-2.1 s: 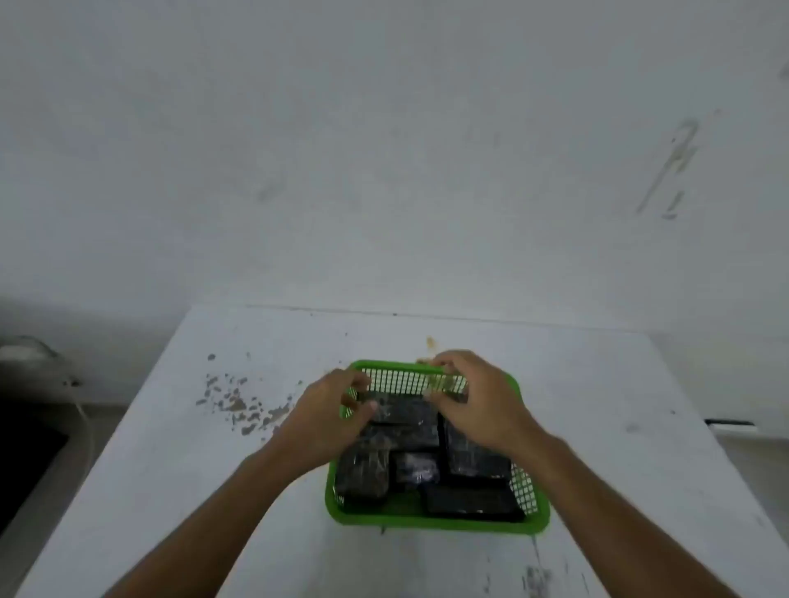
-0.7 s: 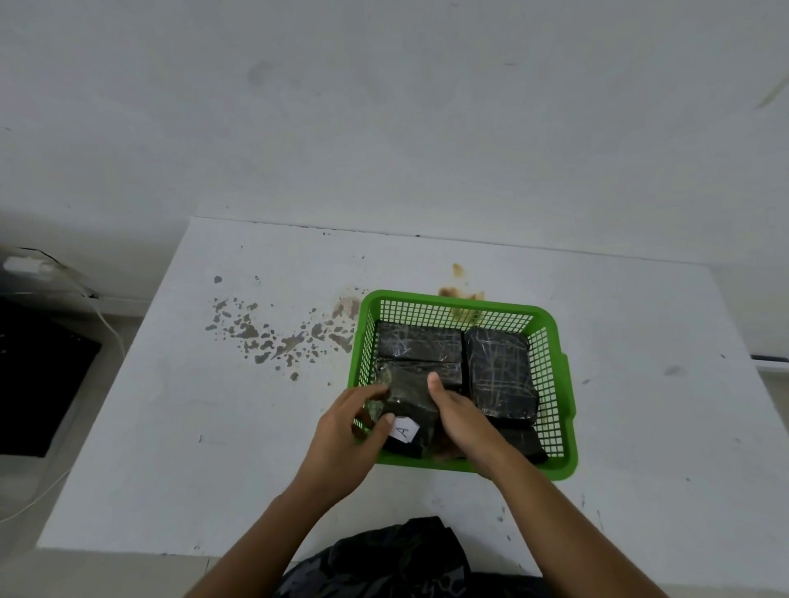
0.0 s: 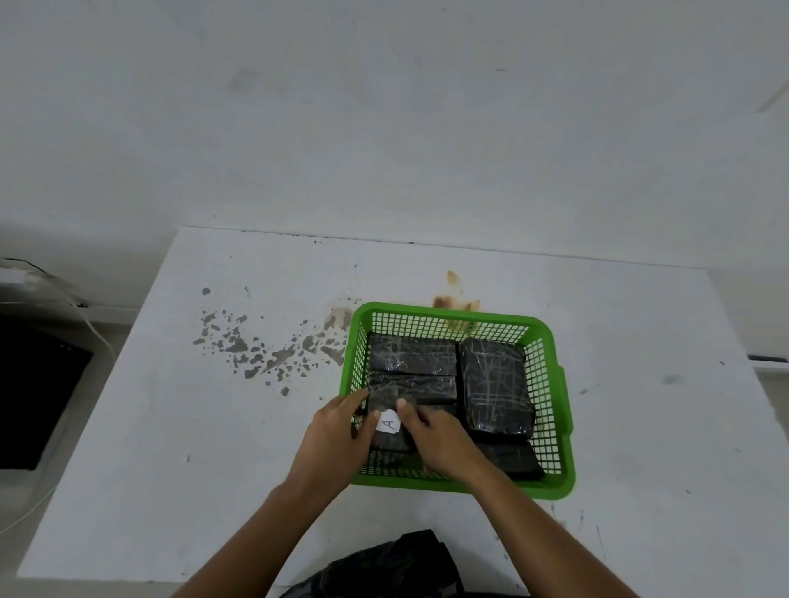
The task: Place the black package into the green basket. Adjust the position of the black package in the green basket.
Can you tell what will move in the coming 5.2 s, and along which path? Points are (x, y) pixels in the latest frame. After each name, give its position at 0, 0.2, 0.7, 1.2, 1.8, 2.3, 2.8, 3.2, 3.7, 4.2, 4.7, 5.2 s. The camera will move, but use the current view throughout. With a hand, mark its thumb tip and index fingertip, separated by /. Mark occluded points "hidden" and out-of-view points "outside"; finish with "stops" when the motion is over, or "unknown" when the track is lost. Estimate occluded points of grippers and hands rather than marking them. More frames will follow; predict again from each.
left hand: (376, 409)/(369, 389) (373, 415)/(367, 389) (369, 424)/(375, 397) (428, 429)/(435, 410) (422, 417)/(419, 409) (421, 427)/(410, 421) (398, 374)/(396, 375) (394, 373)/(406, 364) (403, 386)/(403, 390) (409, 383)/(407, 376) (407, 374)/(408, 359) (399, 366)/(402, 338)
right hand: (399, 400)/(399, 428) (392, 412)/(395, 427) (434, 426)/(436, 411) (429, 437)/(434, 407) (443, 409)/(438, 398) (449, 435)/(439, 405) (451, 404)/(442, 381) (454, 374)/(447, 378) (441, 394)/(442, 378) (447, 376)/(444, 356) (442, 367)/(440, 350) (445, 332)/(446, 337)

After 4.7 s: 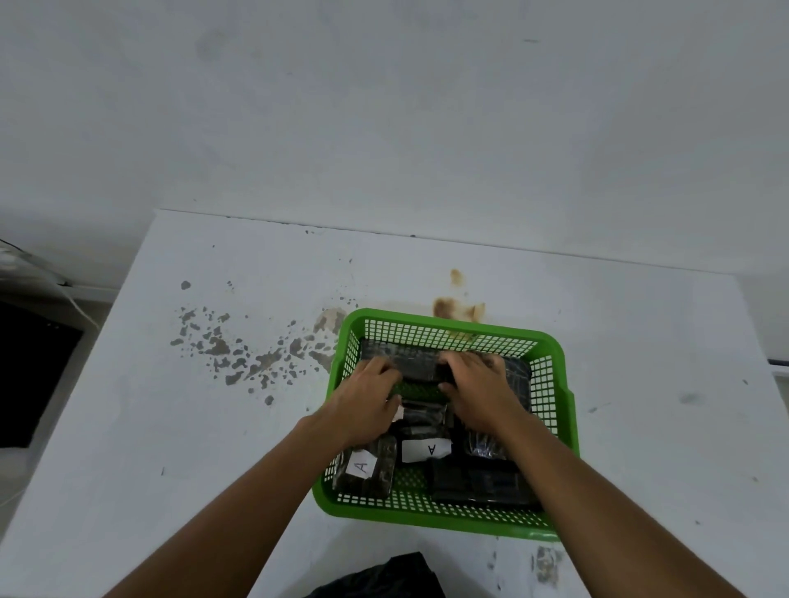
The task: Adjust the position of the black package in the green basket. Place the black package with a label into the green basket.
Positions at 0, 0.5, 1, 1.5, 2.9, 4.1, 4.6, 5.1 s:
left hand: (400, 392)/(402, 373) (392, 381)/(397, 349) (387, 407)/(392, 368) (371, 395)/(394, 354) (461, 430)/(460, 408) (469, 439)/(463, 405) (430, 467)/(439, 445) (444, 467)/(445, 456)
right hand: (440, 382)/(439, 363) (445, 346)/(445, 350) (431, 400)/(437, 371) (425, 406)/(429, 378) (481, 433)/(508, 399) (490, 440)/(520, 404) (477, 474)/(474, 453) (490, 498)/(485, 468)

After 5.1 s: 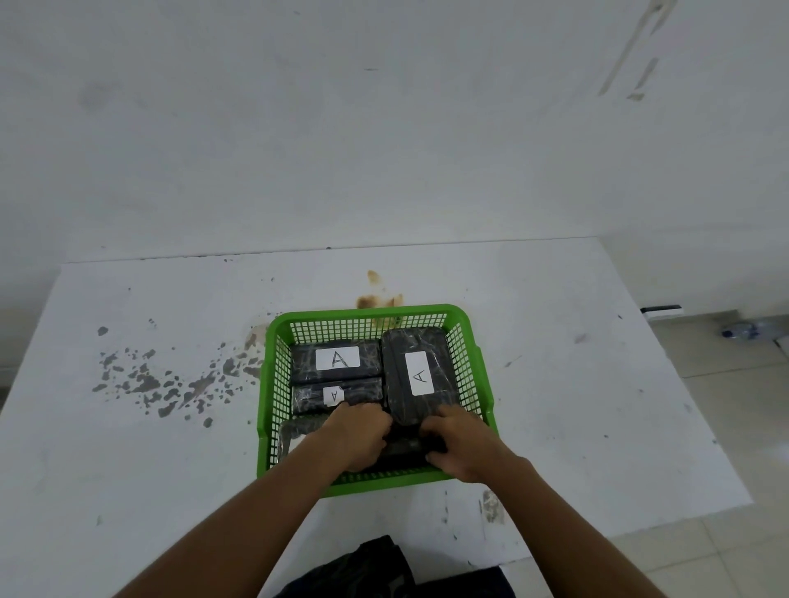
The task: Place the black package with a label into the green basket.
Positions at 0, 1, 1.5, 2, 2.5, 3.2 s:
left hand: (381, 435)/(382, 428) (385, 453)/(395, 424) (379, 444)/(381, 429) (366, 441)/(375, 417) (359, 442)/(374, 416) (368, 407)/(363, 386)
right hand: (427, 453)/(420, 430) (429, 450)/(429, 438) (412, 443)/(432, 432) (399, 445)/(389, 434) (408, 447)/(398, 439) (430, 427)/(425, 413)

